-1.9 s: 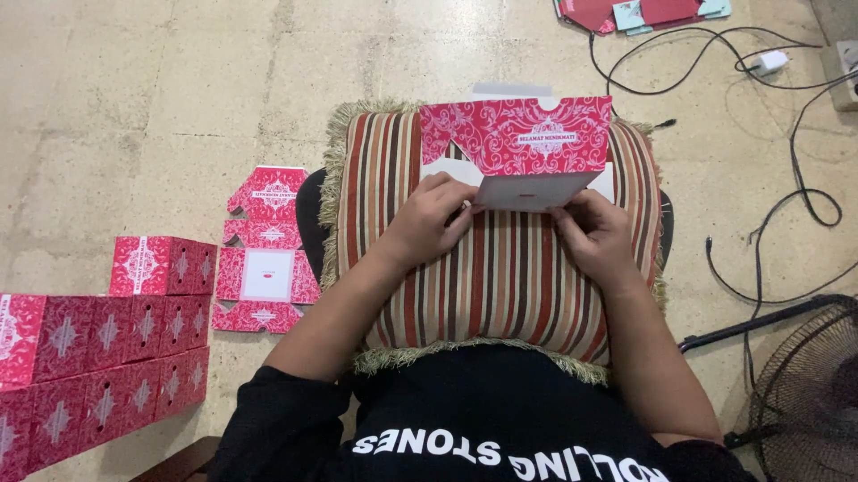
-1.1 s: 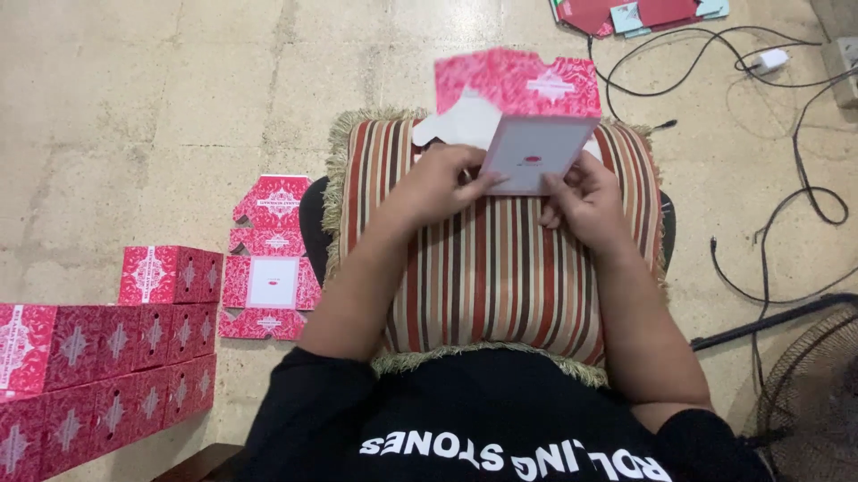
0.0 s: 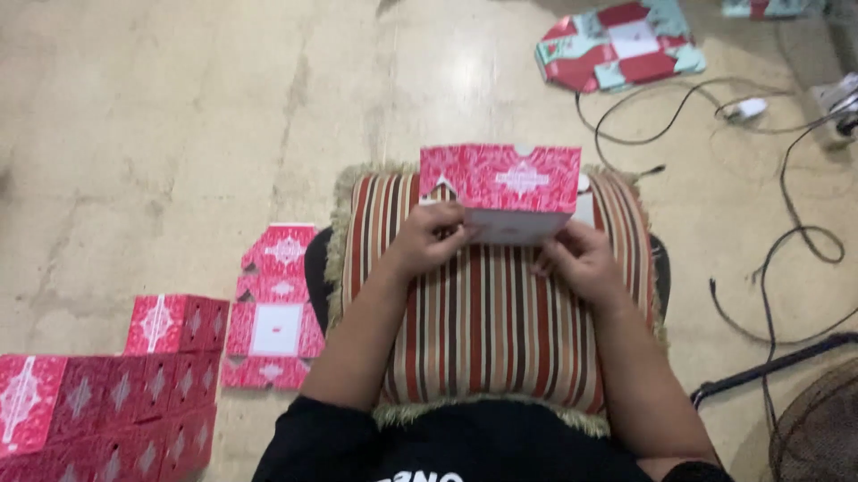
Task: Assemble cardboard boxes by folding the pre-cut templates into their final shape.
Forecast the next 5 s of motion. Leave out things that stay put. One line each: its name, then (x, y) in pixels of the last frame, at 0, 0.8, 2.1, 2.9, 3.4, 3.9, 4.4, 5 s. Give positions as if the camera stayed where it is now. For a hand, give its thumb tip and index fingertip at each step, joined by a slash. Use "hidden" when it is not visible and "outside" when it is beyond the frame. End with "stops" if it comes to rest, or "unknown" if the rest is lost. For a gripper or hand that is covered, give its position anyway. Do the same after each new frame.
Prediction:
pink patterned cardboard box template: (509, 195) (516, 189) (504, 200) (507, 202) (508, 200) (509, 196) (507, 198) (501, 243)
left hand: (476, 231)/(481, 232) (510, 228)/(516, 212) (472, 224)/(483, 233) (485, 219)/(478, 244) (487, 228)/(484, 240) (490, 225)/(488, 236) (495, 246)/(484, 220) (462, 333)/(475, 243)
right hand: (546, 243)/(537, 230) (535, 235)/(532, 218) (564, 235)/(566, 233) (562, 226)/(552, 214) (544, 232)/(537, 232) (537, 233)/(534, 237) (530, 243)/(529, 239) (540, 311)/(536, 264)

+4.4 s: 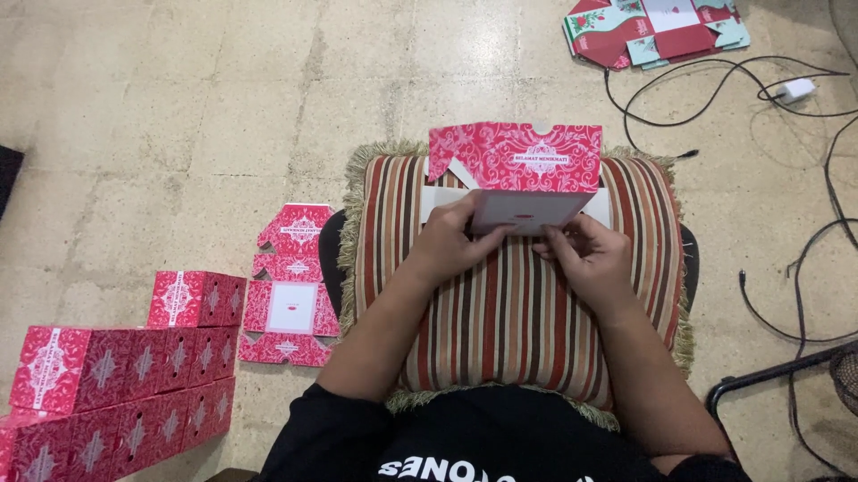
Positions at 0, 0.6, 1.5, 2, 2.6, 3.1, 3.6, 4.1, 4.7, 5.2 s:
pink patterned cardboard box template: (523, 179) (515, 227) (515, 240) (519, 246) (530, 242) (545, 252) (538, 248) (537, 249) (540, 256) (532, 258)
left hand: (509, 231)/(498, 203) (470, 320)/(487, 227) (345, 181)/(389, 178) (477, 194)/(438, 162) (481, 207)/(459, 173) (488, 206)/(473, 159) (476, 221)/(502, 211) (471, 237)/(506, 199) (486, 234)/(523, 211) (504, 247)/(511, 218)
right hand: (546, 227)/(545, 223) (554, 300)/(552, 251) (587, 234)/(556, 212) (626, 257)/(570, 191) (553, 233)/(602, 176) (611, 225)/(660, 177) (622, 247)/(591, 186) (587, 248)/(542, 197) (664, 234)/(591, 176) (545, 240)/(549, 209)

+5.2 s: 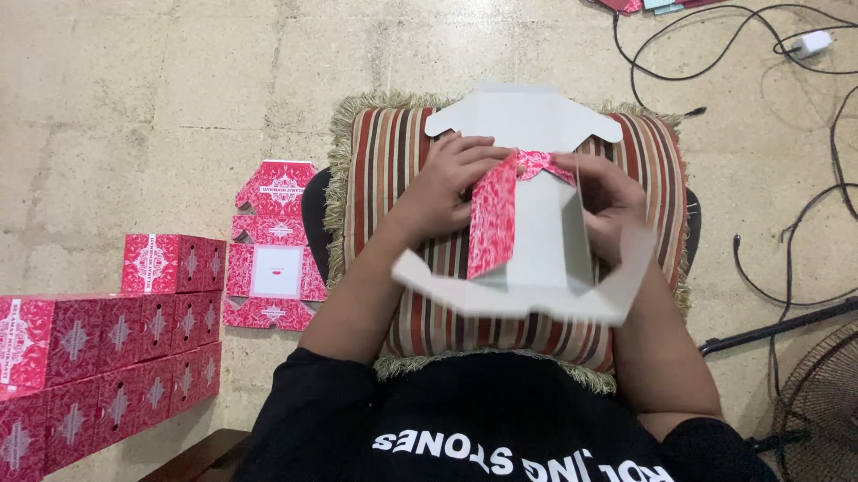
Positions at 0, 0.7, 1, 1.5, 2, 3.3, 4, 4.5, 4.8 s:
pink patterned cardboard box template: (534, 214) (532, 223) (521, 220) (517, 224) (529, 220) (547, 225) (546, 209) (538, 221) (535, 223)
left hand: (504, 202)/(512, 170) (482, 144)/(470, 152) (493, 143)/(463, 171) (525, 179)/(509, 173) (529, 168)/(516, 176) (509, 169)/(494, 198) (505, 172)/(491, 189) (503, 179)/(486, 189) (490, 161)/(490, 184)
right hand: (549, 195)/(555, 160) (576, 183)/(573, 179) (573, 187)/(558, 182) (557, 191)/(551, 190) (584, 156)/(577, 180) (577, 153)/(578, 189) (579, 156)/(574, 172) (569, 170)/(571, 164) (570, 171)/(577, 158)

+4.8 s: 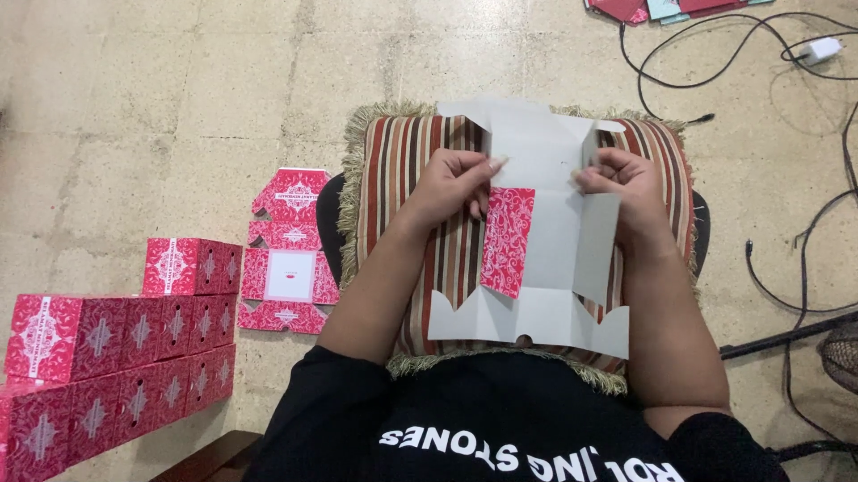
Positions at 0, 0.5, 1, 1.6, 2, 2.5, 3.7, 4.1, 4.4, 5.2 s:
pink patterned cardboard box template: (543, 225) (545, 218) (537, 210) (546, 185) (541, 177) (546, 175) (548, 165) (551, 159) (544, 152) (538, 168)
left hand: (499, 163)/(498, 186) (502, 159)/(480, 167) (508, 164)/(498, 174) (480, 139)/(498, 150) (501, 147)/(495, 133) (506, 152)/(500, 143) (540, 192)/(538, 180) (542, 196)/(545, 190) (548, 200)/(550, 192) (489, 217)/(502, 179)
right hand: (578, 174)/(584, 161) (588, 155)/(588, 153) (625, 150)/(619, 137) (538, 344)/(582, 267) (544, 264)/(553, 256) (516, 286)/(514, 271) (580, 223)/(595, 215) (563, 221)/(574, 200) (538, 236)/(565, 191) (625, 136)/(598, 136)

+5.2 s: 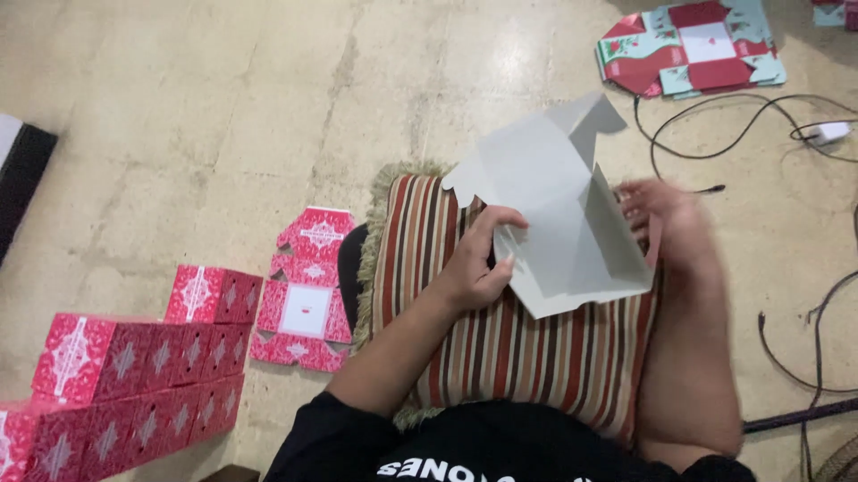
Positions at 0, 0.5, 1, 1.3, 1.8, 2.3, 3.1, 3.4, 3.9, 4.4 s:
pink patterned cardboard box template: (556, 221) (537, 200) (535, 188) (575, 182) (541, 191) (521, 199) (521, 189) (520, 181) (492, 186) (475, 189)
left hand: (507, 262)/(522, 228) (511, 218)/(504, 174) (587, 270)/(547, 211) (536, 274)/(561, 234) (495, 264)/(509, 251) (485, 240)/(493, 225) (501, 251)/(501, 238) (502, 255)/(500, 235) (463, 249)/(459, 239) (474, 232)/(473, 227)
right hand: (639, 197)/(614, 194) (583, 226)/(558, 208) (569, 241)/(569, 163) (607, 223)/(631, 202) (522, 247)/(526, 228) (524, 250)/(523, 227) (518, 252)/(521, 229) (517, 266)/(519, 210) (545, 226)/(548, 194) (546, 210)/(544, 176)

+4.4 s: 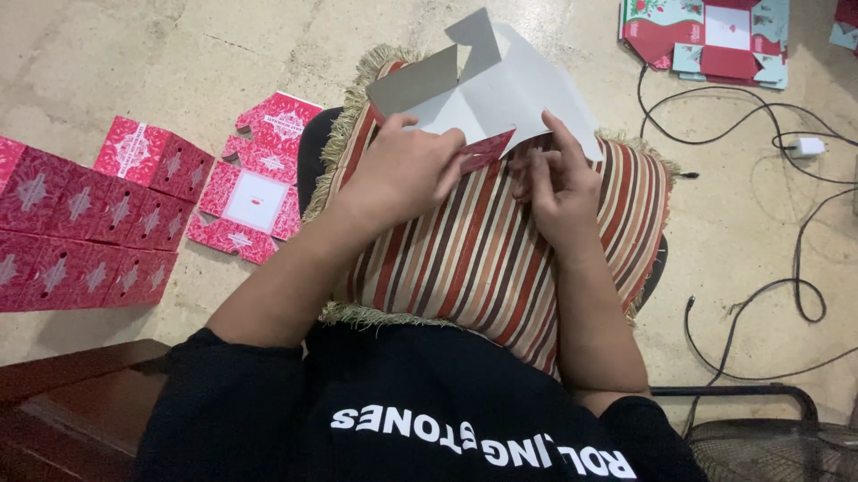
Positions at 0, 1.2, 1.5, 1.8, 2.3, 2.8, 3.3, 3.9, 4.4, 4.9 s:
pink patterned cardboard box template: (469, 114) (490, 116) (485, 127) (485, 157) (546, 204) (538, 206) (533, 208) (535, 199) (534, 188) (534, 184)
left hand: (458, 162)/(457, 158) (486, 176)/(487, 167) (411, 62)/(404, 56) (374, 64)/(409, 71) (443, 174)/(443, 168) (504, 216)/(499, 172) (493, 203)/(519, 165) (485, 215)/(518, 166) (475, 250)/(517, 160) (467, 224)/(503, 169)
right hand: (536, 154)/(545, 115) (502, 183)/(492, 152) (471, 227)/(492, 163) (520, 249)/(518, 200) (672, 192)/(582, 193) (660, 197)/(569, 199) (648, 191)/(565, 197) (660, 207)/(572, 198) (643, 215)/(586, 200) (636, 218)/(587, 201)

